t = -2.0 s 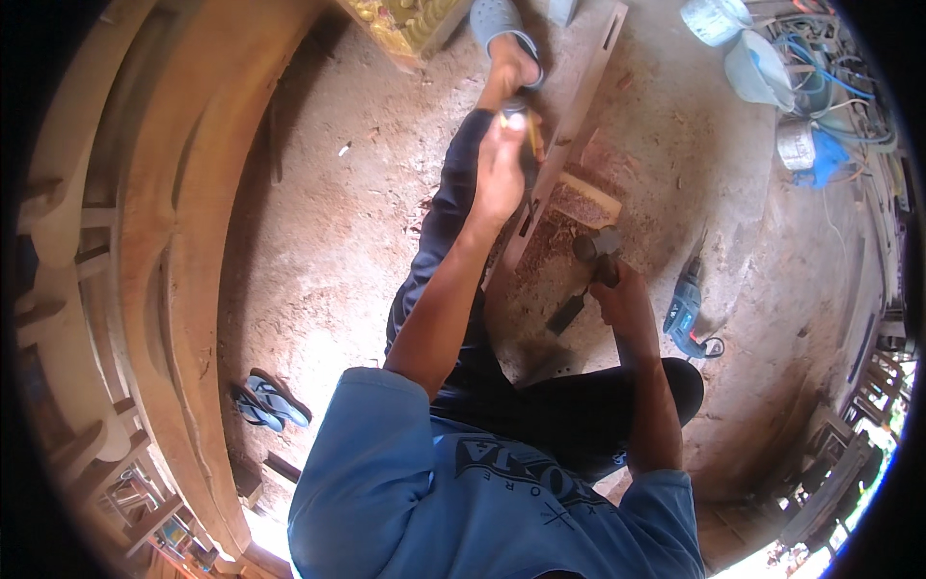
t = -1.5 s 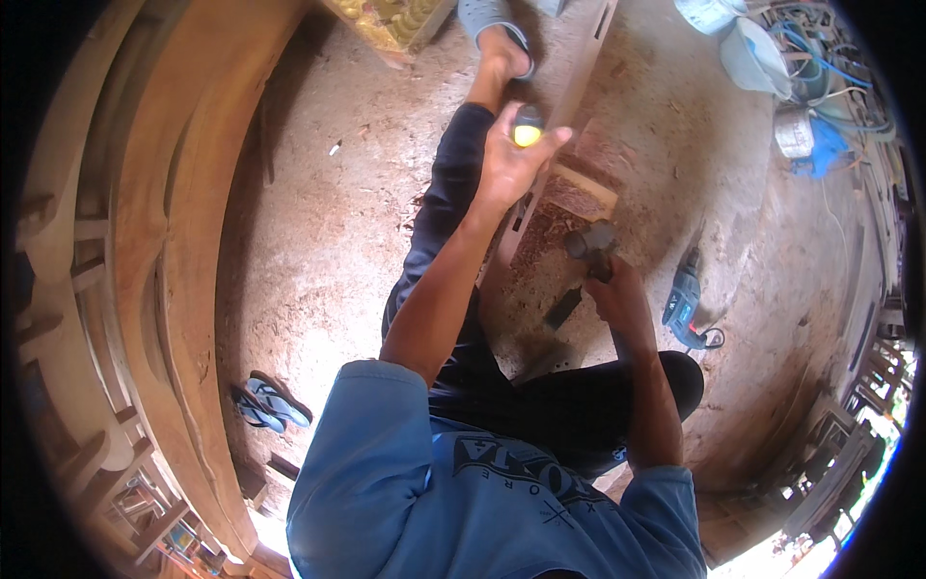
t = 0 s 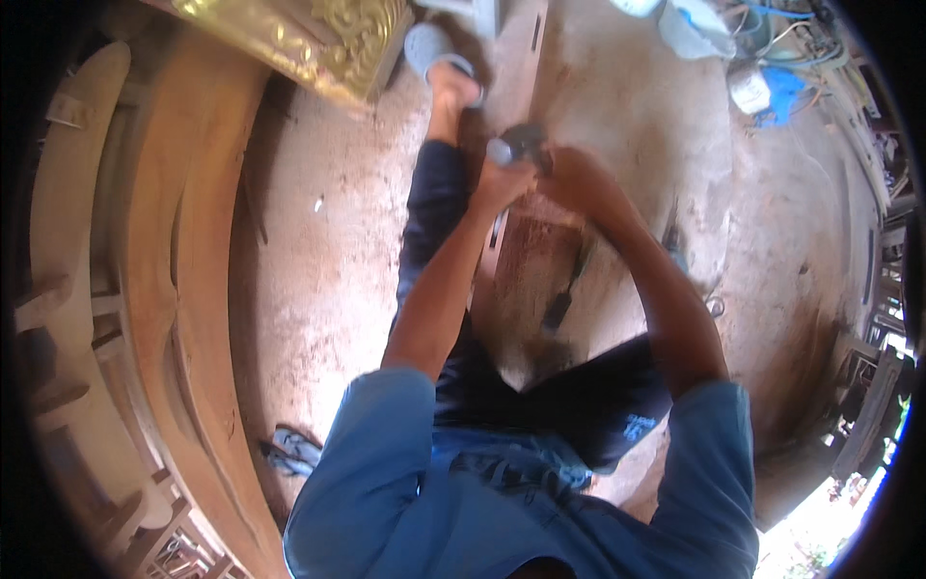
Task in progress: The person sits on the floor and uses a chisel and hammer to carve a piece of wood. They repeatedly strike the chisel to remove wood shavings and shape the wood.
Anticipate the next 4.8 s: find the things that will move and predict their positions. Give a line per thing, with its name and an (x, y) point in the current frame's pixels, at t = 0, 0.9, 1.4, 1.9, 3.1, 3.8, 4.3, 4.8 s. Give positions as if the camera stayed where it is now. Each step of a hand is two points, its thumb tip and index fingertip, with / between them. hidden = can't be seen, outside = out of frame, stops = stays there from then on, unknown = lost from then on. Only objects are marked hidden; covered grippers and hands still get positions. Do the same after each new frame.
black and yellow handled chisel: (506, 168) (516, 143) (501, 168) (523, 176) (502, 238) (516, 151) (531, 169) (499, 153)
hammer with wooden handle: (527, 151) (583, 246) (604, 239) (789, 198) (582, 253) (575, 250) (595, 242) (713, 114)
left hand: (538, 152)/(534, 145) (550, 159)/(536, 162) (533, 171)/(520, 173) (550, 181)/(537, 183) (534, 247)/(519, 241) (546, 146)/(525, 154) (560, 169)/(547, 174) (531, 156)/(518, 162)
right hand: (552, 138)/(568, 138) (580, 267)/(583, 270) (594, 260)/(599, 259) (768, 75)/(756, 83) (575, 279)/(577, 282) (565, 272)/(571, 273) (579, 269)/(587, 267) (655, 139)/(667, 122)

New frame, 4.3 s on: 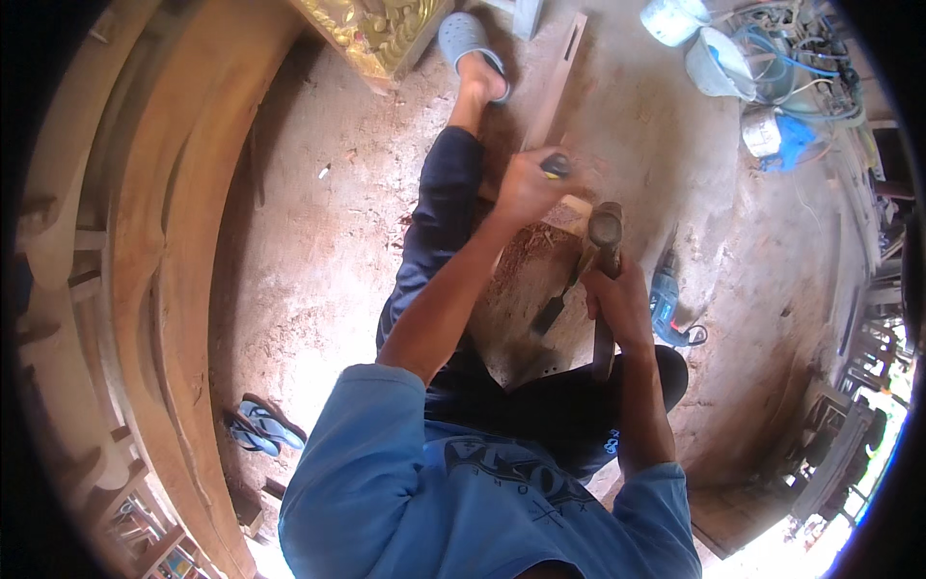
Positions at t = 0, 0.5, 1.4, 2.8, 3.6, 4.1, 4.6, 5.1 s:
black and yellow handled chisel: (553, 169) (524, 148) (525, 157) (498, 260) (479, 165) (518, 184) (502, 203) (494, 271)
hammer with wooden handle: (606, 249) (751, 145) (758, 40) (607, 257) (595, 254) (595, 261) (649, 261) (567, 470)
left hand: (581, 174)/(567, 177) (554, 156)/(540, 161) (552, 165)/(538, 171) (533, 263)/(519, 259) (498, 137)/(488, 143) (552, 190)/(538, 189) (537, 218)/(521, 214) (514, 287)/(504, 277)
right hand: (587, 273)/(594, 272) (697, 157)/(708, 144) outside (593, 284)/(597, 281) (584, 278)/(587, 279) (580, 283)/(586, 282) (620, 288)/(629, 268) (525, 392)/(532, 380)

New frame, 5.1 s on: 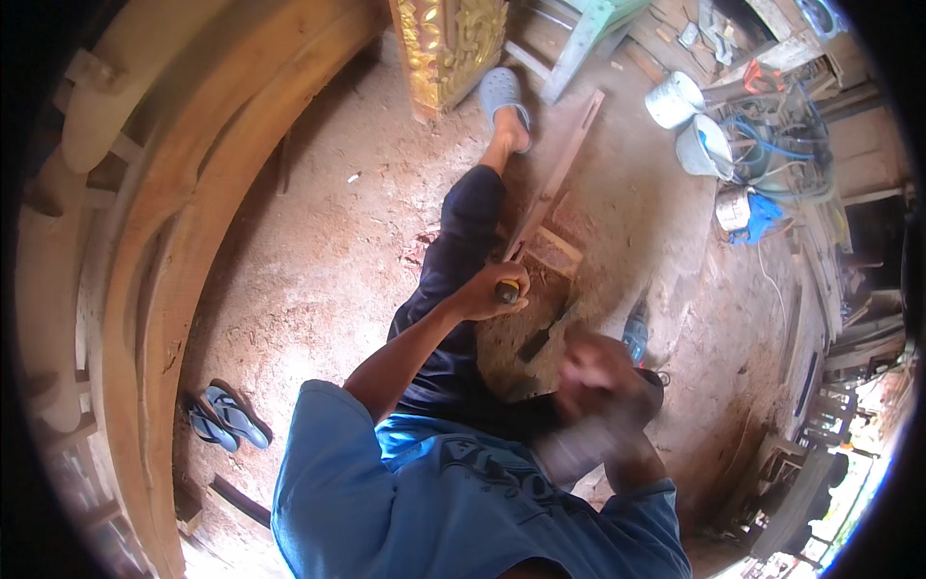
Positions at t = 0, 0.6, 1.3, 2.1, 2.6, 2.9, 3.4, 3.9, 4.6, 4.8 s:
black and yellow handled chisel: (508, 288) (502, 291) (501, 224) (547, 320) (508, 263) (519, 293) (521, 292) (552, 211) (510, 226) (504, 232)
hammer with wooden handle: (593, 427) (514, 304) (616, 339) (628, 331) (649, 339) (700, 466) (684, 437) (588, 313) (585, 336) (592, 335)
left hand: (523, 304)/(516, 294) (514, 310)/(509, 300) (535, 238)/(521, 235) (563, 326)/(558, 313) (527, 283)/(519, 276) (534, 304)/(528, 293) (534, 306)/(530, 291) (566, 232)/(554, 229) (536, 233)/(525, 228) (530, 241)/(522, 237)
right hand: (558, 362)/(569, 348) (519, 326)/(529, 316) (588, 353)/(592, 352) (585, 346)/(596, 338) (602, 340)/(616, 337) (629, 414)/(648, 420) (595, 387)/(614, 390) (567, 329)/(574, 329) (566, 351)/(571, 345) (569, 349)/(575, 346)

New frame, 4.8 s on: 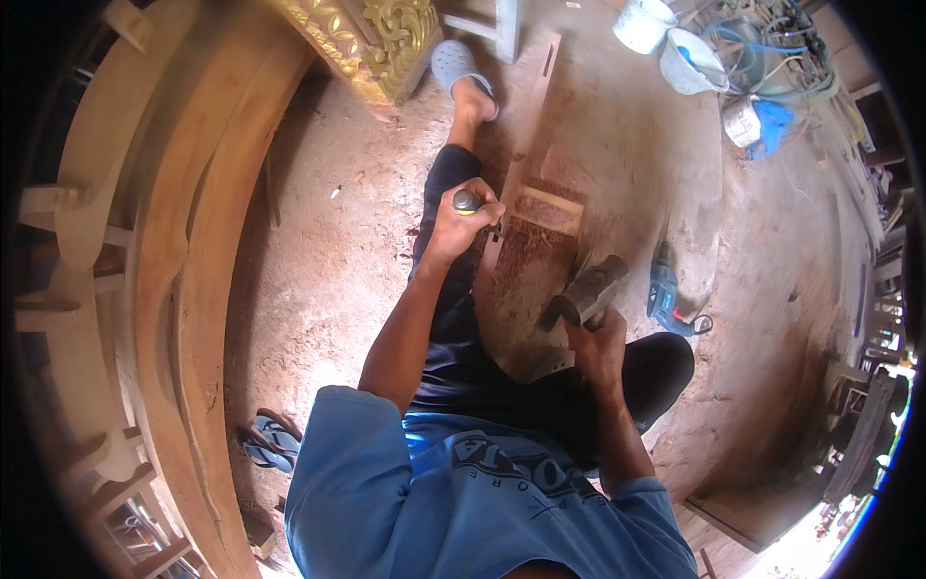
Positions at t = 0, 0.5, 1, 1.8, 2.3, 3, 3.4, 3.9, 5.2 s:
black and yellow handled chisel: (469, 206) (517, 245) (511, 253) (524, 153) (479, 213) (446, 217) (497, 237) (504, 242) (462, 194)
hammer with wooden handle: (592, 294) (664, 299) (553, 259) (590, 258) (585, 255) (592, 261) (706, 359) (697, 333) (585, 255)
left hand: (500, 208)/(489, 206) (536, 251)/(522, 246) (537, 261)/(523, 253) (551, 165)/(537, 173) (515, 222)/(504, 222) (478, 215)/(466, 216) (522, 242)/(507, 242) (527, 248)/(513, 245) (475, 179)/(464, 179)
right hand: (568, 315)/(575, 310) (611, 311)/(623, 301) (553, 293)/(565, 271) (573, 283)/(578, 277) (566, 279)/(568, 272) (543, 285)/(559, 275) (567, 307)/(581, 292) (567, 298)/(582, 288) (567, 278)/(571, 275)

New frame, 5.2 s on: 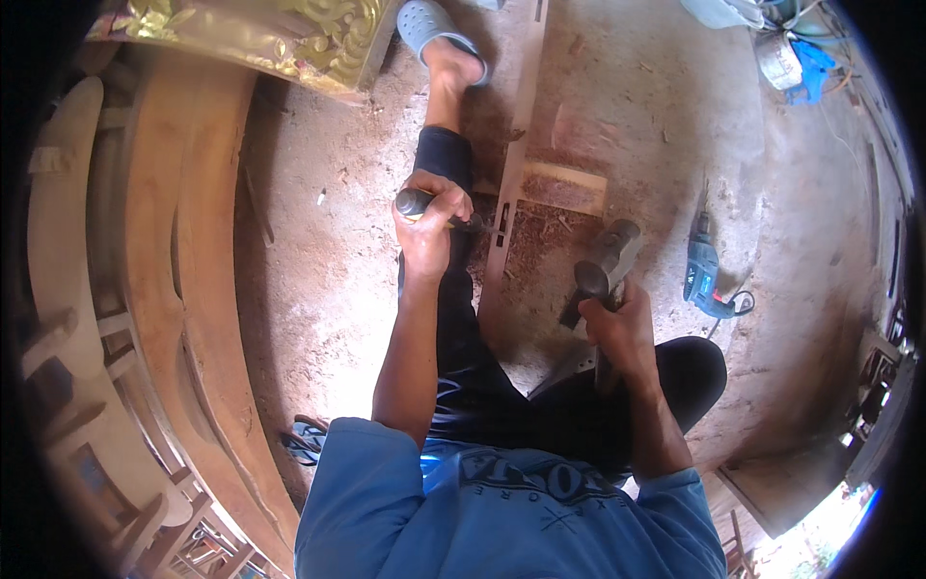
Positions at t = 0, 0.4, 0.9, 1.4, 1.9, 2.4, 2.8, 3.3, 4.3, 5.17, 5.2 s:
black and yellow handled chisel: (441, 214) (502, 214) (498, 202) (495, 189) (469, 313) (490, 325) (476, 302) (470, 274) (480, 275) (483, 287) (483, 286)
hammer with wooden handle: (608, 268) (635, 257) (533, 220) (615, 278) (603, 266) (607, 271) (606, 278) (593, 264) (623, 266) (619, 275) (619, 274)
left hand: (455, 192)/(442, 193) (536, 214)/(520, 217) (537, 221)/(529, 219) (525, 181)/(517, 193) (505, 311)/(492, 311) (515, 334)/(505, 323) (500, 313)/(492, 287) (481, 294)/(477, 263) (494, 282)/(496, 253) (489, 310)/(483, 274) (492, 312)/(487, 276)
right hand: (585, 300)/(591, 294) (603, 288)/(611, 275) (548, 256)/(559, 209) (601, 300)/(605, 299) (582, 289)/(585, 292) (585, 295)/(593, 298) (582, 302)/(592, 304) (570, 291)/(578, 294) (591, 290)/(599, 292) stops

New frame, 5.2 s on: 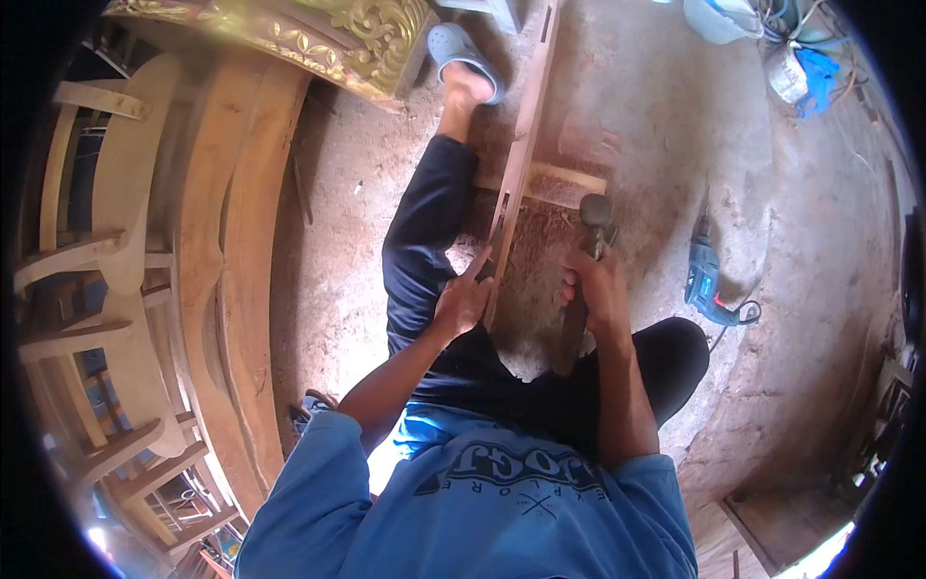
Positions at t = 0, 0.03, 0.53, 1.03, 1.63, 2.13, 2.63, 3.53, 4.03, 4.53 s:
black and yellow handled chisel: (486, 263) (486, 263) (488, 263) (489, 258) (491, 254) (599, 220) (613, 259) (604, 224) (585, 237) (594, 262)
hammer with wooden handle: (593, 239) (593, 238) (575, 229) (571, 231) (593, 241) (619, 228) (621, 286) (621, 232) (606, 224) (616, 257)
long narrow wooden beam with mortise slots: (521, 148) (521, 148) (521, 148) (521, 148) (521, 148) (521, 148) (521, 148) (521, 133) (525, 129) (524, 138)
left hand: (490, 284)/(488, 253) (492, 287)/(491, 255) (496, 278)/(473, 245) (497, 270)/(473, 255) (505, 264)/(499, 265) (589, 236)/(587, 216) (549, 238)/(510, 210) (500, 261)/(479, 255) (510, 256)/(495, 249) (520, 248)/(505, 243)
right hand: (567, 254)/(575, 255) (568, 254)/(575, 256) (554, 245)/(561, 247) (549, 248)/(555, 251) (568, 256)/(575, 257) (602, 225)/(588, 216) (633, 236)/(617, 230) (619, 207)/(597, 205) (598, 210)/(582, 210) (604, 249)/(588, 246)

